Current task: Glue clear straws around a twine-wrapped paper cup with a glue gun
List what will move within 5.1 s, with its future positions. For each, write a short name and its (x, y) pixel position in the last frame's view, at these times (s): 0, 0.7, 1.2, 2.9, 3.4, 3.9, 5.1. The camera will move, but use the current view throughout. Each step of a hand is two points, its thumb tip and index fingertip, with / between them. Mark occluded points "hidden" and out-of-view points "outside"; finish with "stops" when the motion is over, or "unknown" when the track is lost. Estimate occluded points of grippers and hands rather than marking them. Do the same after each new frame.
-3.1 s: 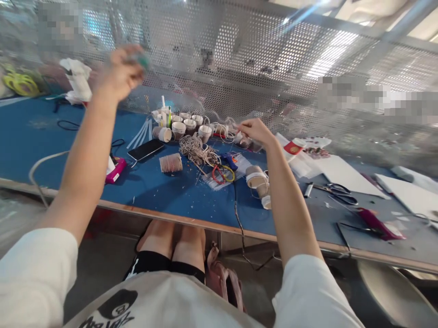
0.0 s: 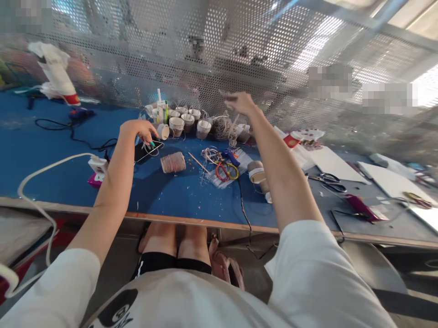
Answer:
twine-wrapped paper cup: (173, 162) (173, 162) (174, 149) (178, 142) stops
red and yellow scissors: (225, 169) (225, 169) (225, 169) (255, 150) (248, 154) (234, 156) (241, 158)
bunch of clear straws: (227, 172) (227, 172) (227, 172) (227, 172) (227, 172) hidden (236, 102)
tangle of white string: (211, 155) (211, 155) (211, 155) (212, 143) (226, 159) (207, 168) (207, 168)
left hand: (154, 146)/(158, 140) (163, 138)/(167, 120) (170, 161)/(174, 143) (205, 137)/(204, 133) (209, 154)/(221, 148) unknown
right hand: (225, 103)/(225, 100) (228, 162)/(231, 155) (228, 162)/(236, 155) (246, 150)/(253, 146) (248, 140)/(244, 149) (227, 153)/(229, 160) (232, 153)/(235, 156)

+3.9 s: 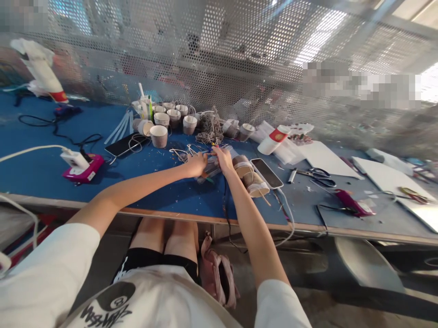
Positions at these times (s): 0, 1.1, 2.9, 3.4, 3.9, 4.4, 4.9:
red and yellow scissors: (216, 149) (220, 149) (252, 142) (223, 149) (204, 156) stops
bunch of clear straws: hidden (208, 90) (245, 136) (220, 139) (188, 150) (196, 155) (195, 155)
tangle of white string: (183, 153) (183, 153) (213, 118) (216, 122) (219, 126) stops
right hand: (211, 146)/(213, 153) (212, 144)/(215, 148) (242, 134)/(244, 140) (218, 140)/(226, 144) (194, 151)/(202, 152) (201, 151)/(208, 153) (199, 152)/(206, 153)

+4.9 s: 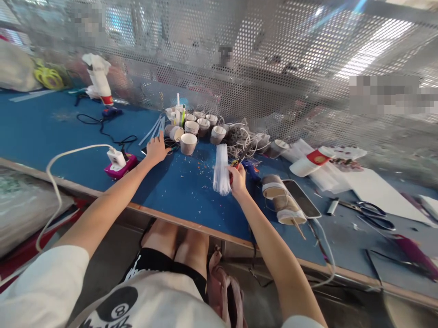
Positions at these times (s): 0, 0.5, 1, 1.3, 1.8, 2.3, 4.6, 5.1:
red and yellow scissors: (234, 169) (226, 167) (228, 167) (239, 167) (246, 166) (239, 156) (236, 166) (226, 171)
bunch of clear straws: (222, 169) (213, 168) (213, 164) (215, 160) (218, 152) (207, 134) (218, 106) (224, 111)
left hand: (170, 148)/(160, 131) (201, 166)/(195, 165) (213, 163)/(208, 163) (208, 159)/(202, 144) (208, 158)/(208, 151) (207, 158)/(206, 141) (219, 139)/(229, 114) (221, 150)/(237, 126)
right hand: (226, 165)/(233, 168) (217, 171)/(224, 168) (218, 168)/(227, 167) (228, 163)/(239, 164) (233, 161)/(245, 161) (251, 157)/(246, 153) (227, 162)/(225, 166) (215, 167)/(220, 173)

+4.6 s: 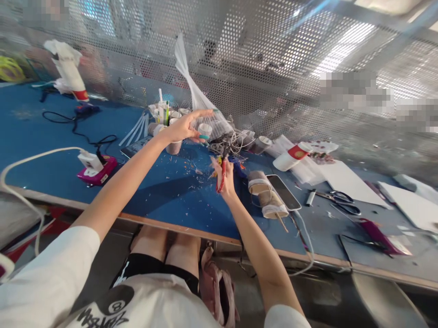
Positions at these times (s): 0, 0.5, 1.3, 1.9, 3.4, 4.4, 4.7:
red and yellow scissors: (222, 164) (212, 169) (212, 169) (213, 168) (209, 173) (214, 169) (216, 170)
bunch of clear straws: (201, 102) (207, 107) (209, 110) (207, 114) (195, 111) (188, 110) (194, 108)
left hand: (204, 137)/(214, 111) (206, 149)/(222, 123) (204, 155)/(224, 128) (213, 137)/(218, 130) (200, 157)/(215, 146) (204, 142)/(211, 136) (197, 148)/(208, 138)
right hand: (212, 160)/(211, 164) (200, 166)/(206, 172) (199, 167)/(206, 173) (203, 164)/(209, 175) (197, 168)/(203, 176) (205, 163)/(211, 176) (206, 167)/(214, 177)

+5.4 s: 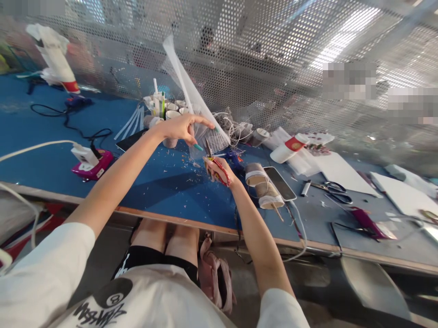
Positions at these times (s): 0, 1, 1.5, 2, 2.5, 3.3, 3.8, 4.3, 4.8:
bunch of clear straws: (194, 100) (195, 103) (191, 102) (194, 103) (195, 104) (198, 107) (200, 107) (201, 108) (202, 110)
left hand: (198, 145)/(214, 129) (201, 147)/(216, 128) (202, 138)/(209, 132) (200, 145)/(212, 131) (199, 147)/(213, 132) (199, 149)/(214, 134) (200, 150)/(214, 134) (199, 152)/(216, 136) (199, 153)/(217, 138)

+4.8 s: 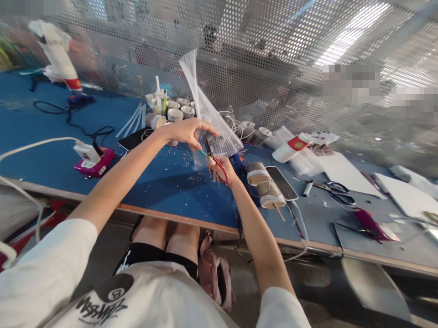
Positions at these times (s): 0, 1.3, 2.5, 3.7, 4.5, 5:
bunch of clear straws: (205, 108) (206, 111) (208, 114) stops
right hand: (204, 158)/(212, 170) (214, 157)/(212, 171) (209, 159)/(211, 170) (215, 156)/(210, 167) (213, 158)/(209, 167) (212, 159)/(212, 169)

